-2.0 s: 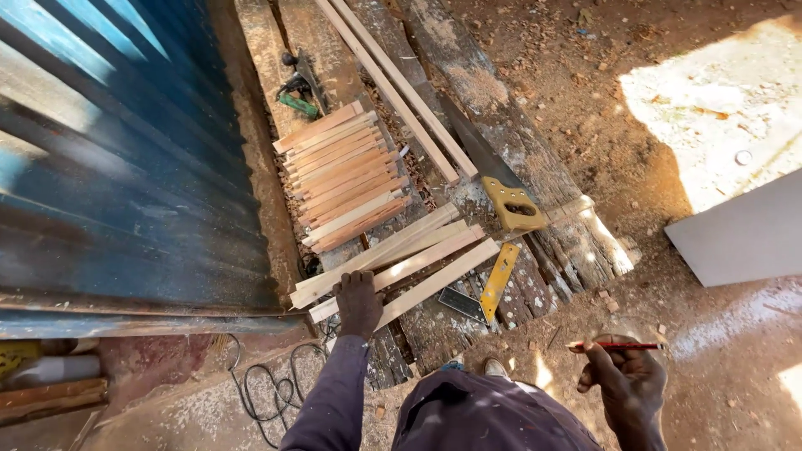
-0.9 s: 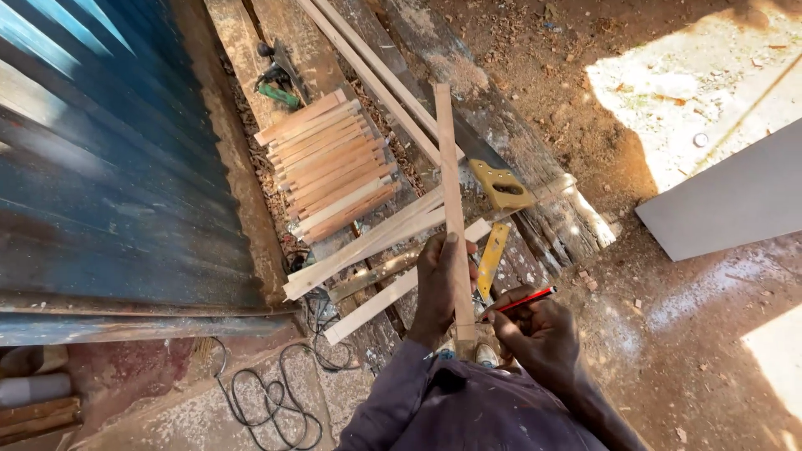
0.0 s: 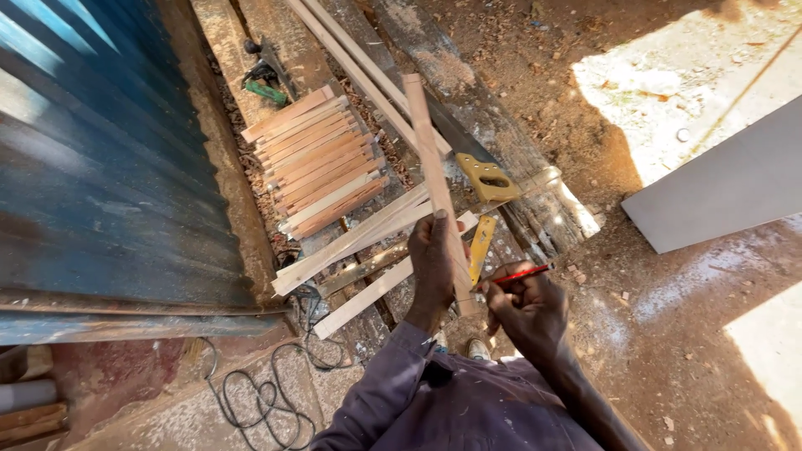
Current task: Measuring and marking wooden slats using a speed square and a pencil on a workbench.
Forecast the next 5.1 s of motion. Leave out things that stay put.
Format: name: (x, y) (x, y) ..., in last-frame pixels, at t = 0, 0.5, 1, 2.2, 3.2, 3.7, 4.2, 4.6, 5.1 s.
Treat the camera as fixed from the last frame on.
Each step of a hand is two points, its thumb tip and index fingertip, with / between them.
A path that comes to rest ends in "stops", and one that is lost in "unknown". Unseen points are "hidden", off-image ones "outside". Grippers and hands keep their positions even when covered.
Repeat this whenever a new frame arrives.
red pencil: (516, 276) (560, 300) (607, 297) hidden (642, 230) (613, 242) (662, 257) (652, 274) (688, 242)
pinkish wooden slat: (439, 194) (437, 213) (469, 221) (483, 138) (541, 291) (531, 293) (521, 274) (528, 279) (580, 321)
left hand: (436, 210)/(455, 223) (438, 214)/(457, 227) (470, 222)/(479, 225) (651, 229)/(648, 255) (555, 259)/(539, 224) (546, 255)/(546, 241) (555, 267)/(546, 286) (559, 275)/(546, 291) (624, 301)/(596, 309)
right hand: (489, 288)/(491, 292) (526, 303)/(528, 303) (563, 301)/(568, 300) unknown

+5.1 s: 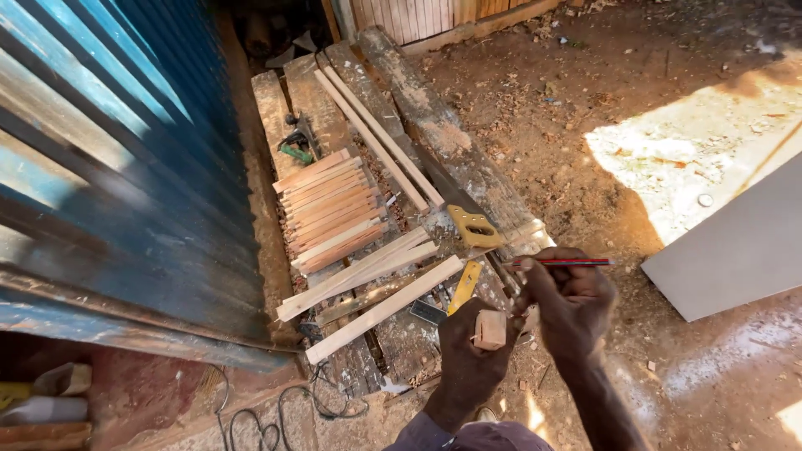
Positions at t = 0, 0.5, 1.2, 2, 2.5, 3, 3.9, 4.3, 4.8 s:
red pencil: (561, 262) (519, 297) (572, 293) (536, 319) (530, 303) (544, 335) (551, 342) (561, 287) (558, 234)
pinkish wooden slat: (490, 331) (474, 294) (457, 253) (435, 220) (441, 226) (432, 259) (429, 263) (451, 264) (486, 317)
left hand: (525, 315)/(504, 321) (548, 383)/(543, 351) (455, 250)/(486, 264) (440, 242)/(465, 259) (440, 244)/(467, 262) (423, 252)/(449, 262) (417, 253)/(450, 272) (452, 249)/(466, 258) (479, 286)/(503, 300)
right hand: (520, 257)/(518, 265) (495, 319)/(493, 324) (537, 302)/(531, 307) (501, 329)/(502, 330) (495, 316)/(498, 319) (504, 338)/(508, 337) (521, 347)/(524, 354) (526, 284)/(521, 288) (522, 234)/(524, 240)

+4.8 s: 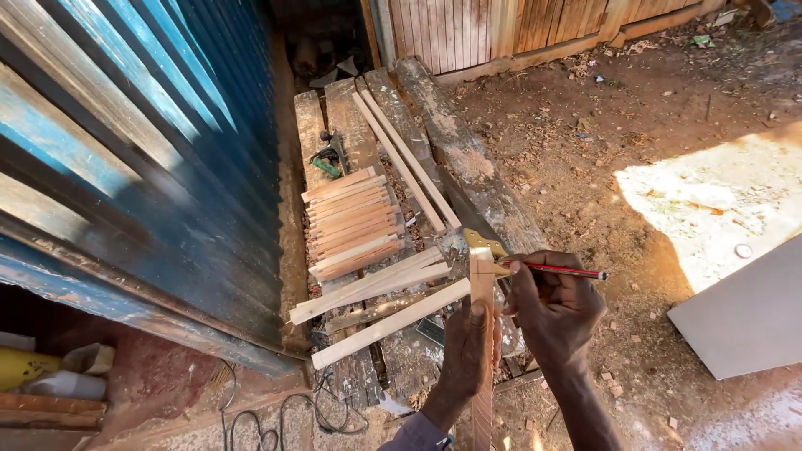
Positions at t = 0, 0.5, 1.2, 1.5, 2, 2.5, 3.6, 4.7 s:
red pencil: (556, 269) (569, 279) (604, 247) (558, 294) (539, 303) (525, 270) (589, 407) (445, 314)
pinkish wooden slat: (482, 345) (492, 343) (494, 332) (470, 308) (467, 309) (471, 315) (382, 305) (351, 293)
pale wooden slat: (366, 284) (366, 284) (366, 284) (366, 284) (366, 284) (366, 284) (366, 284) (420, 221)
left hand: (478, 313)/(502, 330) (493, 311)/(512, 329) (517, 322)/(517, 319) (495, 315)/(489, 307) (487, 315)/(484, 313) (493, 325)/(483, 322) (389, 310)/(379, 310) (412, 236)/(427, 256)
right hand: (522, 267)/(523, 272) (527, 272)/(531, 275) (558, 240)/(557, 249) (517, 298)/(517, 299) (500, 308)/(502, 308) (492, 277)/(491, 277) (562, 393)/(556, 406) (417, 315)/(421, 320)

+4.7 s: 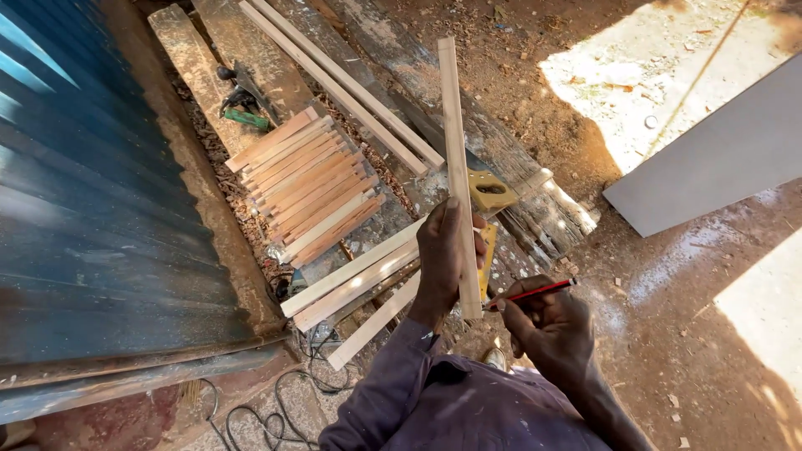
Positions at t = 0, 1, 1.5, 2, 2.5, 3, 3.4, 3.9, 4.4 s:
red pencil: (534, 293) (562, 276) (588, 299) (582, 295) (583, 324) (585, 300) (552, 315) (589, 275) (645, 194)
pale wooden slat: (459, 178) (476, 167) (463, 203) (473, 212) (476, 217) (477, 222) (461, 221) (470, 205) (534, 280)
left hand: (457, 201)/(477, 221) (480, 189)/(497, 197) (461, 197)/(487, 219) (469, 205)/(500, 228) (467, 203)/(484, 216) (470, 212)/(502, 233) (455, 210)/(478, 225) (474, 202)/(479, 211) (538, 248)/(544, 257)
right hand: (497, 302)/(502, 305) (526, 280)/(531, 283) (549, 302)/(553, 299) (544, 296)/(552, 295) (548, 320)/(551, 321) (545, 295)/(552, 295) (532, 316)/(535, 316) (558, 280)/(558, 283) (593, 197)/(603, 200)

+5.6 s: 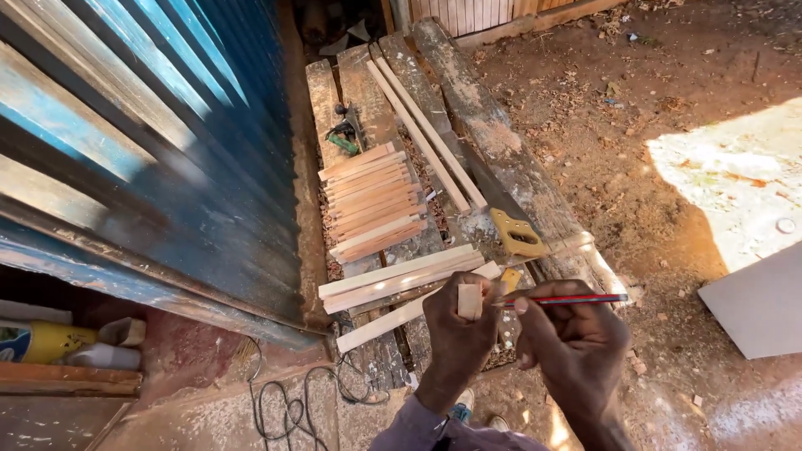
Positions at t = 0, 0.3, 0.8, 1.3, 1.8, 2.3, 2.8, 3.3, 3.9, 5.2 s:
red pencil: (566, 299) (574, 306) (567, 323) (566, 327) (567, 311) (586, 298) (540, 310) (543, 331) (551, 373) (525, 385)
pale wooden slat: (470, 302) (449, 305) (481, 315) (488, 317) (491, 322) (496, 329) (481, 348) (460, 283) (458, 241) (434, 280)
left hand: (501, 283)/(495, 292) (483, 287)/(478, 300) (512, 298)/(498, 306) (523, 318)/(502, 309) (518, 309)/(499, 319) (528, 314)/(512, 325) (497, 365)/(465, 359) (470, 301)/(508, 307) (474, 294)/(483, 277) (441, 283)/(455, 285)
right hand: (519, 301)/(519, 304) (527, 312)/(529, 313) (524, 327)/(529, 328) (521, 325)/(526, 325) (520, 313)/(522, 314) (538, 290)/(542, 285) (505, 326)/(502, 318) (529, 342)/(523, 353) (513, 382)/(516, 382) (492, 384)/(494, 379)

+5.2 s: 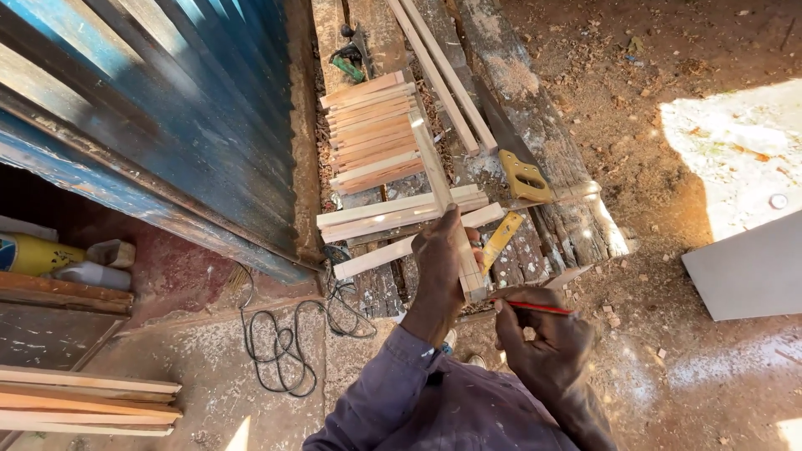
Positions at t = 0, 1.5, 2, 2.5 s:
red pencil: (534, 307) (618, 190) (700, 161) (593, 235)
pale wooden slat: (446, 207) (511, 261) (513, 247) (464, 233)
left hand: (454, 209)/(466, 214) (516, 249)/(526, 258) (526, 245)/(525, 255) (492, 223)/(482, 225)
right hand: (501, 305)/(503, 300) (580, 179)/(577, 184) (631, 150)/(631, 157) (543, 234)/(543, 234)

